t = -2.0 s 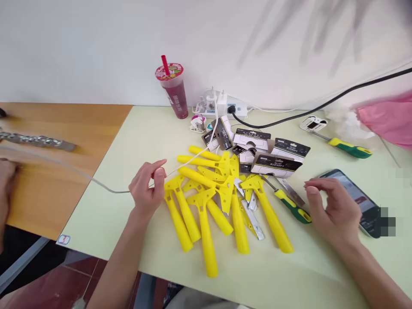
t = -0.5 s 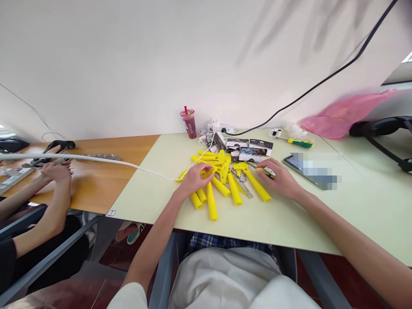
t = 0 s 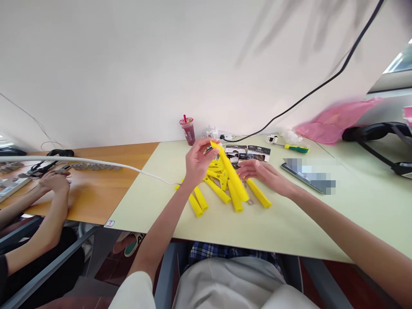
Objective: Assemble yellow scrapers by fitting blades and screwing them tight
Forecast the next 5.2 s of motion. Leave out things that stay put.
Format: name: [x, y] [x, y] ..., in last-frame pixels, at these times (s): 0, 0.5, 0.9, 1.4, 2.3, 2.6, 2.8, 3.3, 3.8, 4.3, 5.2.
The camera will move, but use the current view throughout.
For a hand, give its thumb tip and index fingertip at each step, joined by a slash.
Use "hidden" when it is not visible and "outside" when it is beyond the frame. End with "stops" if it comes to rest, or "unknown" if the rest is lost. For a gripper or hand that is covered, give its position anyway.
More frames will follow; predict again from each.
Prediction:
yellow scraper handle: [230, 170] [274, 147] [282, 145] [273, 151] [246, 178] [246, 179] [247, 179] [231, 175] [222, 164] [230, 174] [213, 169]
left hand: [215, 153]/[214, 144] [229, 165]/[226, 162] [227, 175]/[226, 175] [223, 167]/[222, 169] [230, 163]/[226, 163] [233, 166]/[228, 165] [233, 166]/[227, 165] [223, 163]/[218, 162] [206, 154]/[201, 153] [220, 160]/[215, 161] [201, 156]/[199, 158]
right hand: [253, 164]/[244, 167] [263, 150]/[271, 159] [268, 149]/[277, 156] [266, 153]/[276, 160] [243, 168]/[239, 181] stops

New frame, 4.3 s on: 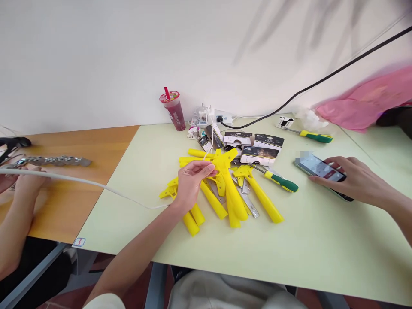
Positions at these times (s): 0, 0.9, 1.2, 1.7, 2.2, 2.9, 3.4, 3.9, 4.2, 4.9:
yellow scraper handle: [231, 187] [206, 172] [207, 176] [206, 175] [211, 178] [216, 192] [202, 202] [213, 192] [211, 191] [214, 195]
yellow scraper handle: [261, 195] [261, 195] [275, 191] [275, 189] stops
yellow clamp plate with blade: [248, 204] [248, 204] [248, 204] [246, 204] [243, 200] [251, 167] [238, 160] [226, 153] [221, 139] [234, 139]
left hand: [216, 166]/[210, 163] [190, 154]/[187, 154] [190, 154]/[186, 154] [189, 153]/[185, 154] [194, 156]/[190, 155] [207, 164]/[204, 162] [215, 174]/[212, 165] [219, 172]/[218, 182] [218, 172]/[215, 182] [224, 180]/[218, 186]
right hand: [308, 176]/[321, 164] [233, 181]/[232, 173] [249, 179]/[240, 175] [235, 207]/[245, 193] [246, 207]/[258, 212] [244, 179]/[252, 178] unknown

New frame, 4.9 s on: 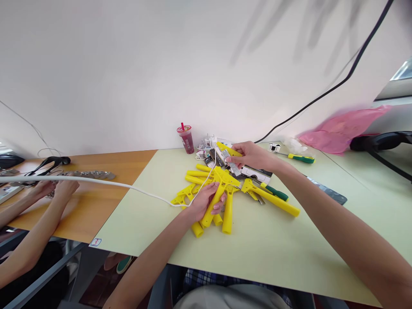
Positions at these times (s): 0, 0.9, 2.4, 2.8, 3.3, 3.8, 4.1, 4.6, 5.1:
yellow clamp plate with blade: [228, 152] [222, 166] [218, 163] [222, 155] [226, 157] [226, 163] [226, 163] [227, 154] [228, 155]
right hand: [223, 166]/[240, 159] [219, 170]/[233, 170] [220, 164]/[223, 170] [224, 158]/[223, 164] [220, 161]/[216, 155] [220, 171]/[217, 163] [220, 171]/[217, 164] [223, 154]/[219, 151] [223, 149]/[228, 154]

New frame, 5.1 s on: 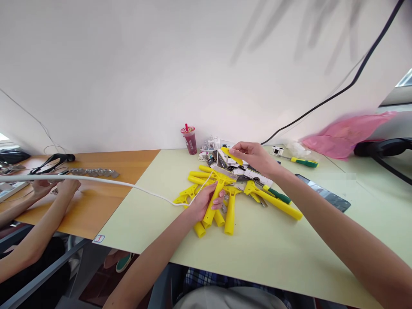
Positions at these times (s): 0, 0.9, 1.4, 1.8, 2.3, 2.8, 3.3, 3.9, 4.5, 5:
yellow scraper handle: [214, 197] [214, 197] [214, 195] [215, 195] [215, 197] [217, 193] [240, 184] [257, 194] [259, 193] [261, 194]
yellow clamp plate with blade: [232, 156] [221, 165] [220, 173] [221, 172] [222, 173] [225, 170] [245, 160] [252, 169] stops
left hand: [222, 181]/[219, 191] [221, 180]/[220, 190] [220, 179]/[219, 188] [222, 179]/[219, 189] [223, 180]/[219, 187] [220, 178]/[217, 184] [226, 187]/[226, 187] [228, 185]/[233, 189] [221, 195]/[222, 194] [220, 194]/[222, 195]
right hand: [227, 150]/[232, 156] [219, 167]/[227, 166] [217, 173]/[226, 174] [221, 175]/[224, 169] [222, 178]/[223, 173] [224, 177]/[228, 171] [242, 164]/[240, 159] [250, 173]/[246, 168] stops

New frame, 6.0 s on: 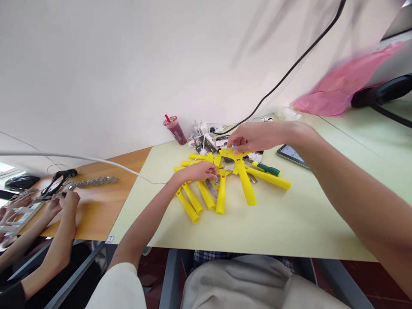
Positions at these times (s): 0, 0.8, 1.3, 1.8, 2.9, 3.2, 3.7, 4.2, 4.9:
yellow scraper handle: [244, 177] [232, 187] [234, 189] [240, 189] [233, 187] [228, 185] [233, 185] [234, 184] [226, 191]
yellow clamp plate with blade: [234, 154] [225, 164] [226, 164] [227, 166] [227, 165] [225, 164] [228, 163] [229, 163] [222, 168]
left hand: [217, 177]/[214, 178] [220, 162]/[219, 165] [214, 168]/[221, 164] [217, 172]/[218, 166] [217, 177]/[215, 181] [213, 171]/[213, 174] [217, 201]/[214, 201] [218, 211]/[215, 208] [218, 171]/[218, 172]
right hand: [234, 155]/[232, 153] [222, 165]/[220, 165] [223, 165]/[220, 166] [223, 166]/[221, 167] [222, 167]/[227, 164] [220, 166]/[225, 164] [222, 165]/[230, 163] [224, 166]/[228, 163] [216, 169]/[223, 169]

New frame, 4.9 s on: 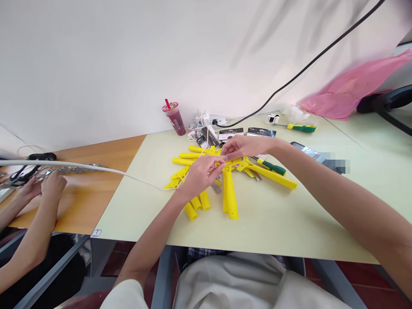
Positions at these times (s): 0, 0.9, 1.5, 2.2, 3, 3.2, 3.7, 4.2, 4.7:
yellow scraper handle: [230, 187] [229, 185] [224, 182] [218, 185] [214, 187] [215, 187] [212, 164] [210, 156] [209, 156]
yellow clamp plate with blade: [228, 163] [225, 160] [222, 157] [220, 161] [219, 160] [220, 160] [219, 147] [214, 142] [214, 142]
left hand: [224, 166]/[222, 167] [207, 147]/[205, 146] [209, 149]/[204, 152] [223, 159]/[218, 160] [222, 167]/[225, 166] [222, 168]/[225, 167] [224, 165]/[218, 153] [211, 161]/[222, 146] [212, 161]/[218, 150]
right hand: [222, 163]/[227, 164] [221, 163]/[227, 162] [219, 157]/[224, 158] [215, 162]/[218, 164] [213, 165]/[218, 163] [213, 164]/[219, 163] [215, 146]/[215, 141] [214, 147]/[212, 137] [210, 145]/[208, 137]

